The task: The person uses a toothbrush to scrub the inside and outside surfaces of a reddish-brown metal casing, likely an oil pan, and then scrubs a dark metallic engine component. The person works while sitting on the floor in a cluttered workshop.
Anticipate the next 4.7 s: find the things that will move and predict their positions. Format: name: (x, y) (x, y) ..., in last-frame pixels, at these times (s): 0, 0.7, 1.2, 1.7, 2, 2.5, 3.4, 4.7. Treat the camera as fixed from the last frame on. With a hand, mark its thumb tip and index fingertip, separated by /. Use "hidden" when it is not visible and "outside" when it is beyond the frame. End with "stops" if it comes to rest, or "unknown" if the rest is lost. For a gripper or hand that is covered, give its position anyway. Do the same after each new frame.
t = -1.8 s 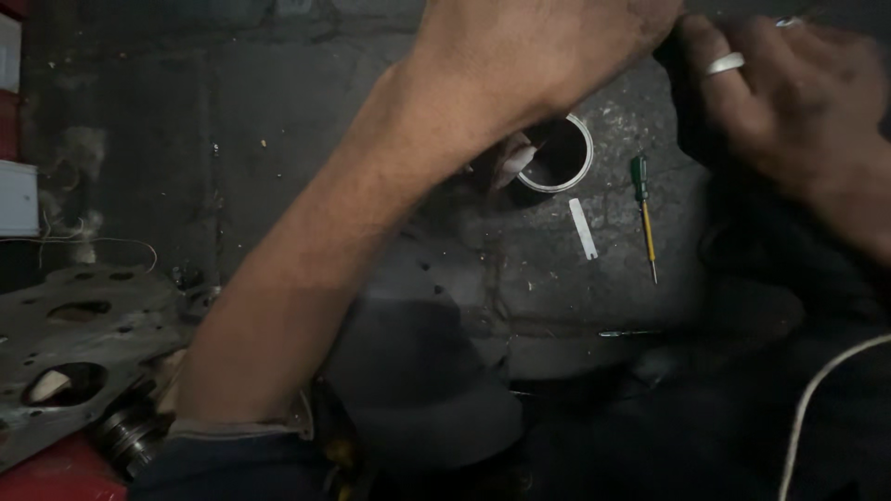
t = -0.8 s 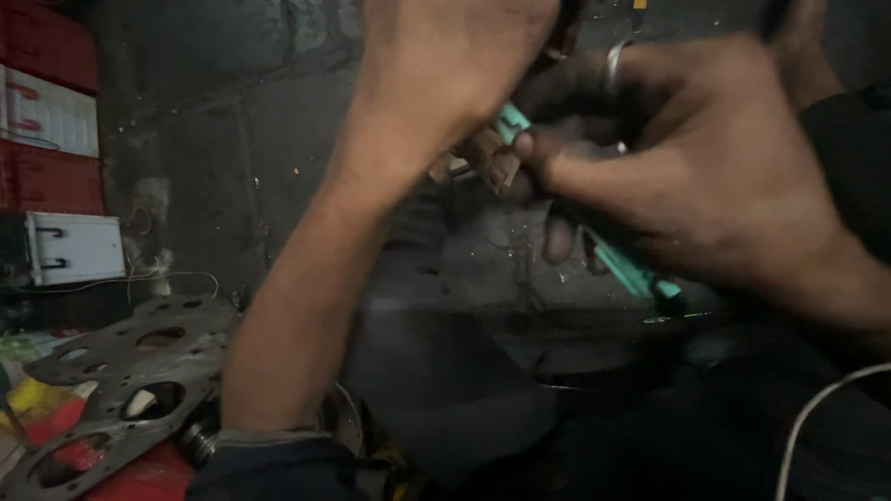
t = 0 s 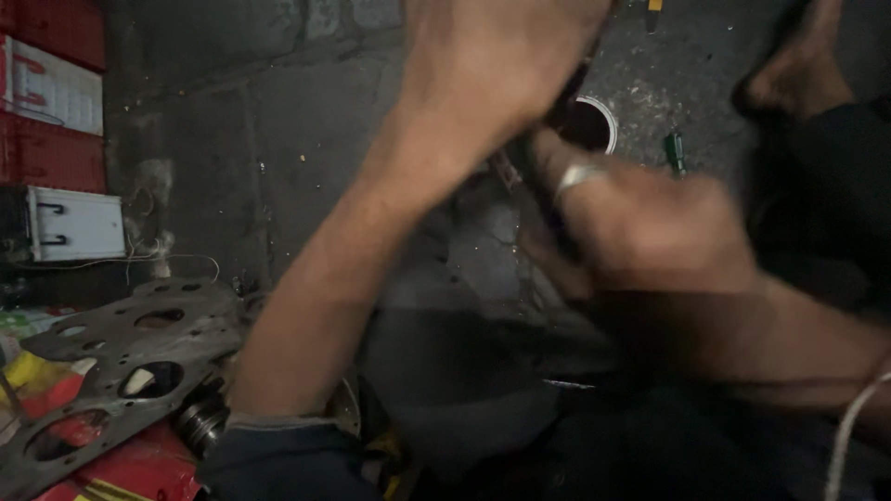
reddish-brown metal casing: (556, 104) (555, 110) (564, 105) (570, 98) (585, 91) (612, 62) (618, 51) (590, 47)
green utility knife: (543, 202) (544, 229) (547, 229) (554, 230) (542, 226) (561, 229) (600, 253) (566, 208)
right hand: (532, 222)/(537, 148) (550, 250)/(540, 171) (551, 249)/(532, 179) (551, 250)/(552, 184) (543, 267)/(543, 174) (562, 227)/(554, 190) (583, 204)/(577, 261) (544, 198)/(546, 178)

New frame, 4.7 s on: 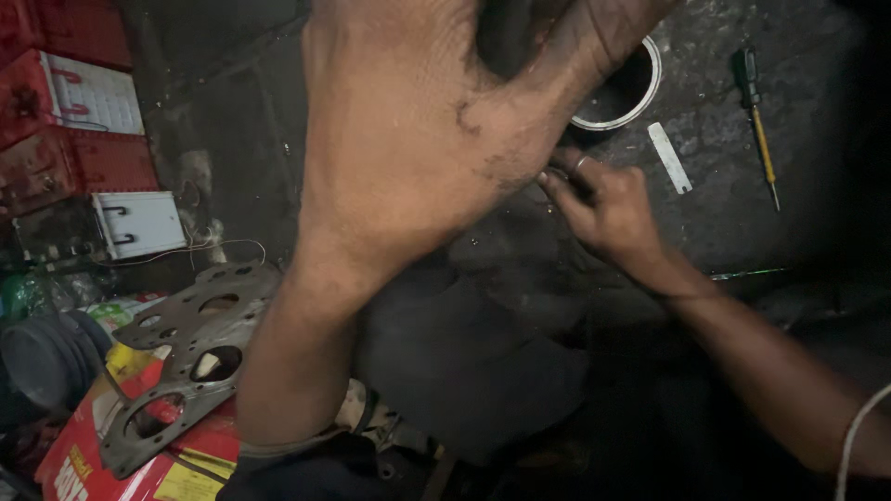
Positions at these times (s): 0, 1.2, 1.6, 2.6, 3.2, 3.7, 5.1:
reddish-brown metal casing: (515, 49) (522, 75) (542, 85) (555, 87) (555, 77) (533, 92) (443, 117)
green utility knife: (574, 188) (615, 269) (566, 199) (577, 183) (570, 199) (610, 176) (644, 190)
left hand: (579, 54)/outside outside/(495, 9) outside/(512, 32) outside/(517, 57) (547, 7)/(544, 18) outside/(509, 26) (238, 54)/(222, 25)
right hand: (547, 181)/(549, 156) (614, 271)/(618, 243) (561, 206)/(570, 164) (575, 199)/(582, 147) (566, 206)/(562, 154) (597, 178)/(604, 138) (642, 183)/(647, 148)

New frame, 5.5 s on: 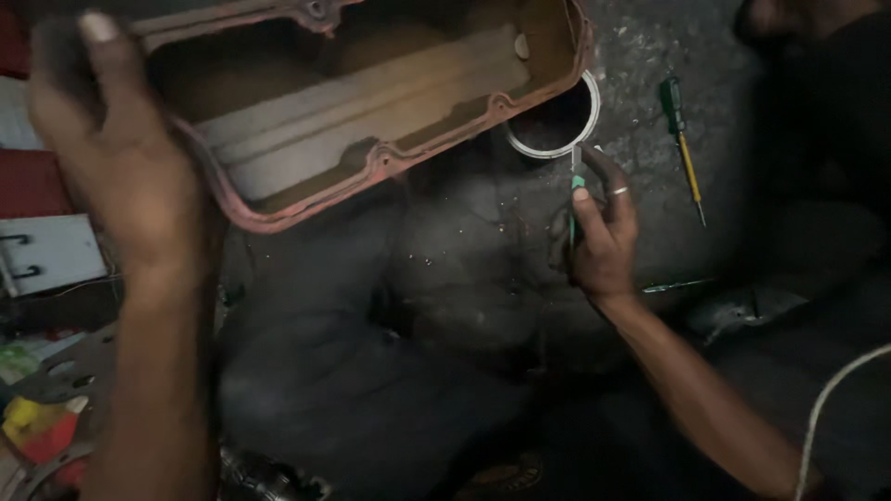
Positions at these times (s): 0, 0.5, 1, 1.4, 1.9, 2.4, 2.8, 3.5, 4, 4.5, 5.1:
reddish-brown metal casing: (362, 100) (366, 120) (446, 143) (453, 138) (457, 139) (462, 139) (462, 137) (460, 136) (467, 143) (479, 148) (472, 138)
green utility knife: (575, 199) (597, 191) (568, 194) (565, 194) (566, 196) (563, 194) (557, 192) (559, 190) (561, 196) (575, 195) (556, 202)
left hand: (110, 48)/(106, 11) (91, 98)/(127, 61) (266, 88)/(253, 73) (293, 100)/(282, 68) (308, 103)/(310, 81) (320, 106)/(331, 92) (327, 105)/(339, 92) (336, 110)/(348, 97) (336, 116)/(338, 88) (346, 123)/(341, 90) (337, 117)/(302, 71)
right hand: (578, 189)/(581, 149) (602, 183)/(604, 142) (570, 186)/(578, 147) (566, 190)/(568, 157) (565, 193)/(576, 157) (563, 190)/(576, 154) (557, 191)/(570, 153) (563, 185)/(567, 157) (563, 188)/(565, 169) (568, 195)/(579, 162) (562, 200)/(579, 159)

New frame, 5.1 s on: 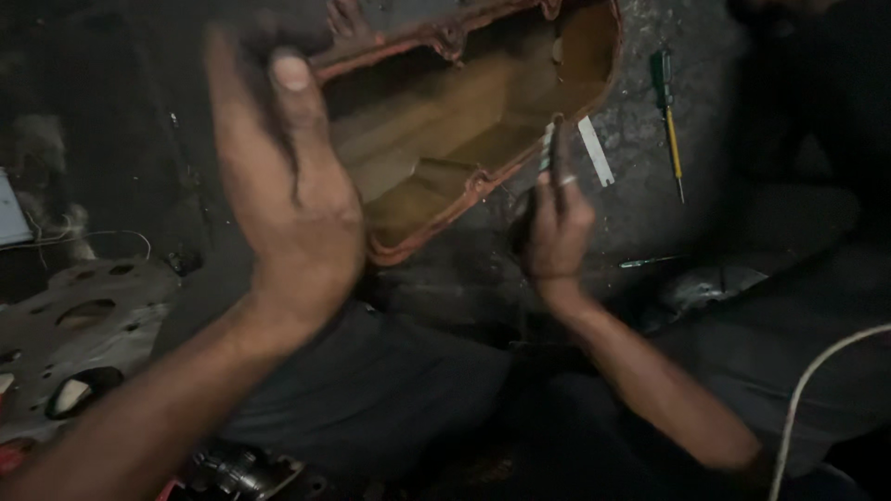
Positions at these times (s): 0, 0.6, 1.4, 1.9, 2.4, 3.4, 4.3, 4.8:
reddish-brown metal casing: (462, 114) (449, 113) (460, 119) (453, 116) (453, 112) (444, 110) (471, 131) (484, 133)
green utility knife: (543, 178) (502, 215) (518, 255) (504, 237) (498, 244) (535, 222) (542, 221) (543, 216)
left hand: (297, 90)/(247, 25) (283, 70)/(293, 26) (336, 91)/(344, 70) (308, 67)/outside (311, 59)/(316, 4) (339, 77)/(356, 16) (404, 94)/(385, 49) (440, 96)/(413, 39)
right hand: (549, 175)/(568, 131) (521, 208)/(528, 170) (532, 219)/(519, 192) (517, 232)/(526, 182) (510, 249)/(515, 199) (530, 215)/(538, 196) (542, 198)/(536, 208) (550, 198)/(544, 213)

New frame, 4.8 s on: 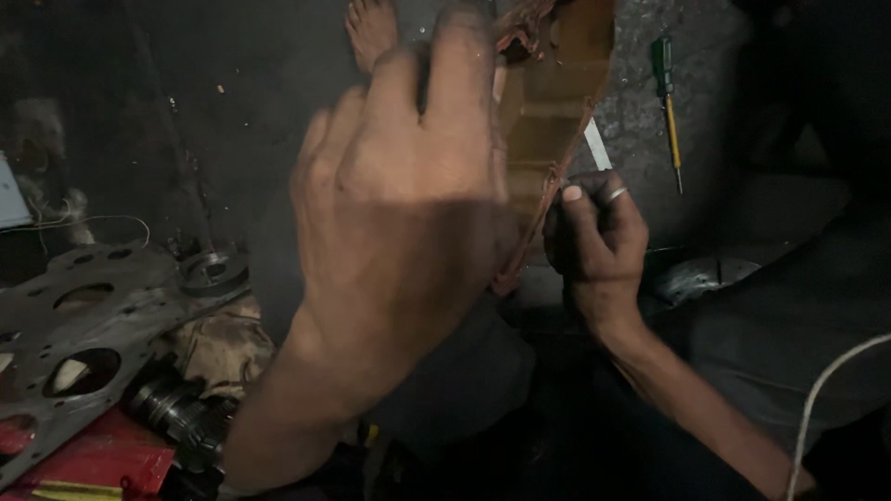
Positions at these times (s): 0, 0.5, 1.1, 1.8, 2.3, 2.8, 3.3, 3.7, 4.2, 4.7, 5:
reddish-brown metal casing: (529, 125) (531, 122) (536, 132) (538, 126) (538, 125) (538, 124) stops
green utility knife: (568, 209) (565, 214) (572, 214) (567, 218) (561, 225) (562, 221) (562, 221) (563, 229) (561, 233) (558, 237) (565, 222)
left hand: (482, 87)/(459, 25) (467, 76)/(449, 21) (490, 89)/(461, 44) (472, 99)/(455, 38) (506, 100)/(462, 30) (512, 105)/(467, 34) (488, 98)/(468, 45) (492, 92)/(473, 42) (483, 105)/(475, 40) (476, 84)/(468, 37) (473, 90)/(466, 37)
right hand: (575, 190)/(569, 205) (572, 194)/(571, 206) (577, 188)/(575, 201) (572, 194)/(568, 213) (563, 206)/(561, 220) (569, 195)/(565, 210) (569, 199)/(570, 210) (568, 212)/(568, 223) (564, 216)/(567, 228) stops

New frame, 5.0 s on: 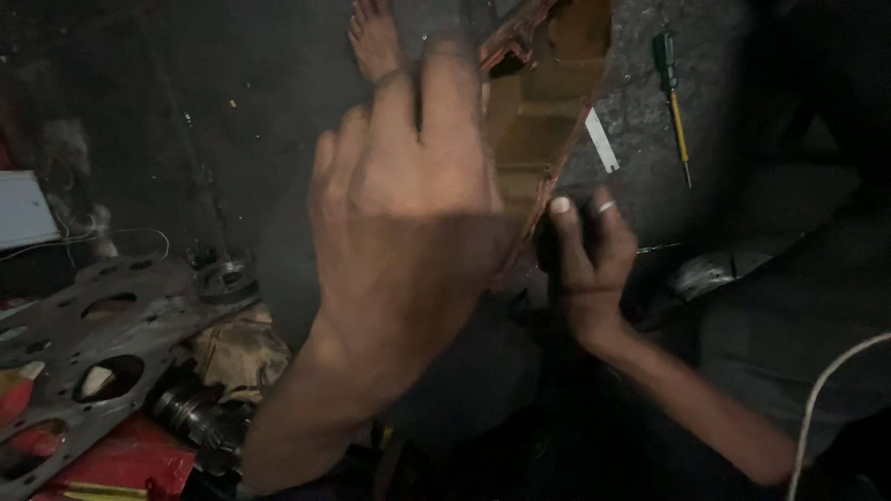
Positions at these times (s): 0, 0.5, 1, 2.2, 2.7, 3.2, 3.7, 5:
reddish-brown metal casing: (526, 128) (523, 133) (522, 131) (518, 139) (517, 138) (471, 64) (459, 52) (470, 60)
green utility knife: (558, 221) (556, 225) (550, 237) (538, 259) (533, 275) hidden hidden hidden
left hand: (454, 100)/(443, 49) (458, 92)/(448, 47) (462, 100)/(445, 45) (449, 112)/(439, 44) (453, 107)/(431, 38) (455, 107)/(456, 45) (481, 110)/(466, 54) (486, 108)/(468, 58)
right hand: (557, 216)/(559, 233) (556, 214)/(560, 231) (551, 228)/(553, 242) (532, 251)/(526, 254) (527, 268)/(525, 278) (558, 238)/(556, 238) (555, 255)/(564, 259) (530, 280)/(536, 296)

